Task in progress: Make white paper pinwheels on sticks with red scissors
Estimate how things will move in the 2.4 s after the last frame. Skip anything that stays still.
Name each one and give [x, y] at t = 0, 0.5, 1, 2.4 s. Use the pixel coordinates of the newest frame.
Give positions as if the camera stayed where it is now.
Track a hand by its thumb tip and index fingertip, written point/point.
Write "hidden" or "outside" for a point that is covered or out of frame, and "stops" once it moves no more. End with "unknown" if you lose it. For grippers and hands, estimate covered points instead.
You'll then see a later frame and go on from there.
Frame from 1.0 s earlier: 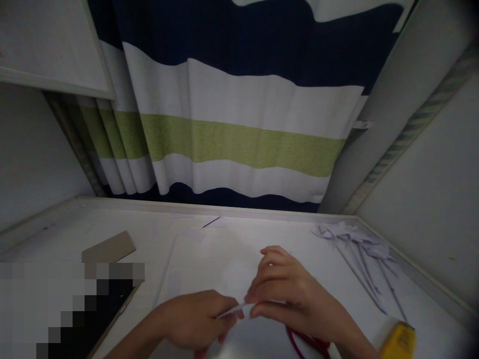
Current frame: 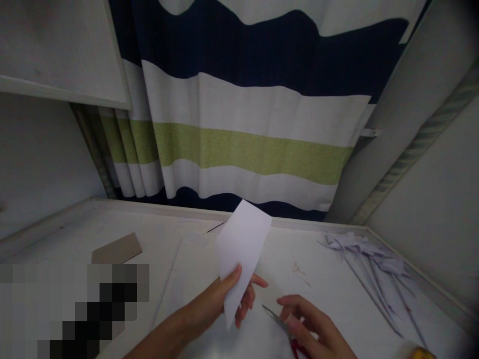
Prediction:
white paper sheet: [243, 249] [244, 255] [244, 270] [256, 322]
left hand: [242, 265]/[262, 291] [239, 267]/[242, 283] [230, 259]/[228, 273] [260, 287]/[259, 290]
right hand: [281, 313]/[273, 304] [256, 274]/[258, 281] [259, 276]/[261, 283] [280, 307]/[279, 302]

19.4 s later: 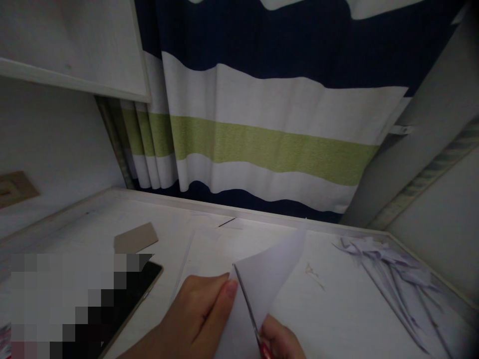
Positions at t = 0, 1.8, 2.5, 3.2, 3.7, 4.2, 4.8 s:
white paper sheet: [254, 289] [239, 327] [239, 309] [235, 315] [247, 271] [248, 283] [249, 283]
red-handled scissors: hidden [263, 321] [270, 338] [254, 329] stops
left hand: [234, 288]/[229, 321] [239, 282]/[234, 317] [248, 273]/[233, 296] [239, 273]/[243, 277] [249, 266]/[251, 251] [249, 273]/[254, 272] [249, 267]/[253, 277]

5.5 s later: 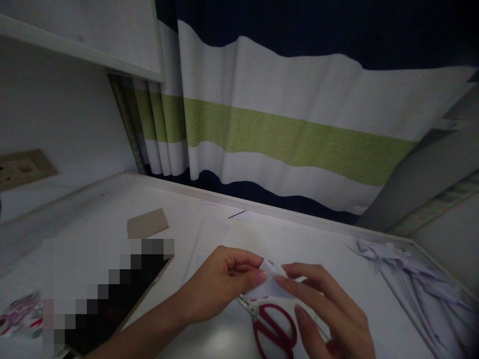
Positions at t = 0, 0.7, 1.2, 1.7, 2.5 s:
white paper sheet: [269, 282] [276, 297] [275, 312] [278, 313] [255, 267]
left hand: [271, 279]/[281, 272] [273, 289]/[273, 279] [272, 303]/[275, 285] [270, 298]/[258, 338] [246, 263]/[238, 280]
right hand: [297, 303]/[278, 281] [273, 295]/[274, 294] [274, 290]/[276, 302] [273, 289]/[279, 308] [279, 339]/[279, 327]

